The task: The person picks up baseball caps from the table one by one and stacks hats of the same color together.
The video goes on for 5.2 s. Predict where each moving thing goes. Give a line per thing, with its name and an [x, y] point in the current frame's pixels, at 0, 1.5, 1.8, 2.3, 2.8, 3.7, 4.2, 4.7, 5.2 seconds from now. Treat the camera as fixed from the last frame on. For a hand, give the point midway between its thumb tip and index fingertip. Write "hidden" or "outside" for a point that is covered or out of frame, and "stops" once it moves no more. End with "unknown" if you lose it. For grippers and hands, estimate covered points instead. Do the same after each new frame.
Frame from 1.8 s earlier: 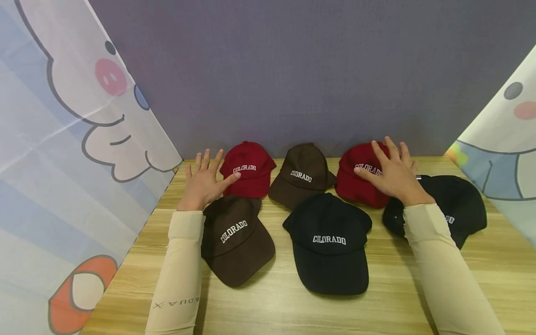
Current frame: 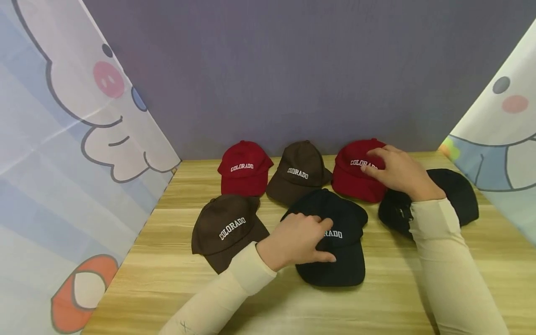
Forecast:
black Colorado cap: [451, 194] [451, 194] [427, 189] [429, 187] [434, 182] [442, 184] stops
left hand: [332, 250] [321, 281] [322, 282] [324, 283] stops
right hand: [370, 162] [401, 226] [405, 225] [411, 219] [419, 214] [469, 167] [490, 168] unknown

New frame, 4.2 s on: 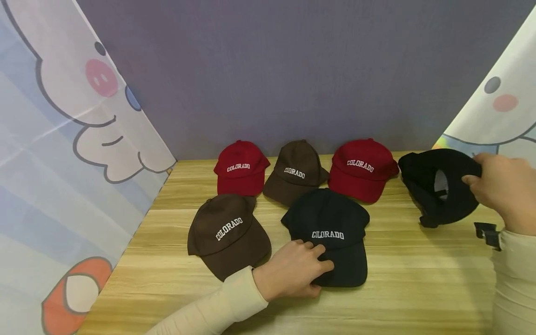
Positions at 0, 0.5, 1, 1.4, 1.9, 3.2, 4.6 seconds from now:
black Colorado cap: [441, 186] [442, 185] [443, 184] [441, 175] [431, 165] [403, 170] [382, 175]
left hand: [323, 285] [323, 286] [323, 285] [325, 283] [298, 240] [312, 245] [312, 247]

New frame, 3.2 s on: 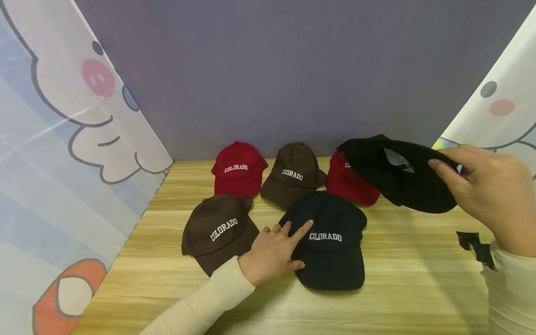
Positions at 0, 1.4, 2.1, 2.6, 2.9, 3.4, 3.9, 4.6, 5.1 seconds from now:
black Colorado cap: [400, 172] [379, 176] [371, 182] [367, 185] [365, 187] [364, 189] [361, 191] [356, 185] [343, 182]
right hand: [444, 164] [417, 165] [411, 176] [403, 177] [401, 178] [397, 181] [393, 183] [390, 181] [374, 190]

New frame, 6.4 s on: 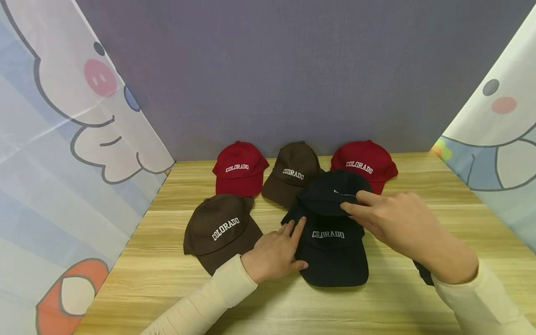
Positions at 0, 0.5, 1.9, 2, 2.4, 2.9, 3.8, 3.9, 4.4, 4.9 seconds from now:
black Colorado cap: [333, 194] [333, 197] [328, 212] [328, 213] [327, 215] [326, 220] [329, 225] stops
left hand: [307, 245] [300, 247] [290, 220] [290, 220] [290, 224] [291, 218] [301, 222] [301, 223] [302, 227] [302, 229]
right hand: [354, 218] [349, 223] [325, 240] [324, 241] [321, 246] [313, 261] [317, 275] [317, 275] [314, 283] [312, 266]

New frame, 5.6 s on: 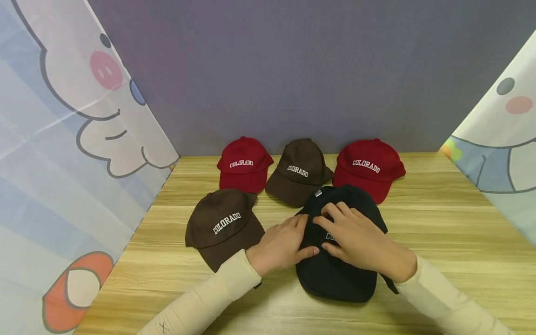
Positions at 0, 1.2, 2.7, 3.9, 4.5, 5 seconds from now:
brown Colorado cap: [224, 226] [228, 231] [226, 243] [233, 241] [237, 237] [238, 236]
left hand: [314, 235] [218, 197] [214, 201] [205, 214] [207, 211] [207, 210]
right hand: [320, 236] [322, 241] [323, 242] [323, 241] [321, 240] [313, 224]

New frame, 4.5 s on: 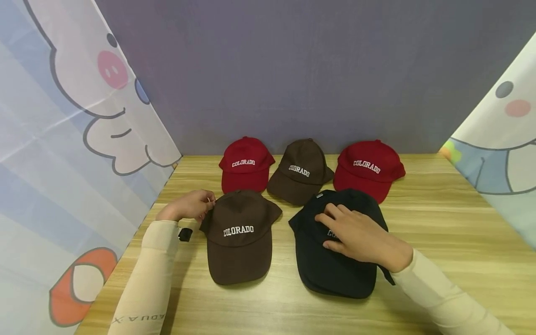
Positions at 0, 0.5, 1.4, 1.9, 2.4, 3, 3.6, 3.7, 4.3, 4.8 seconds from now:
right hand: [322, 238] [314, 223] [287, 188] [280, 187] [280, 191] [281, 195] [285, 192] [286, 191] [286, 179] unknown

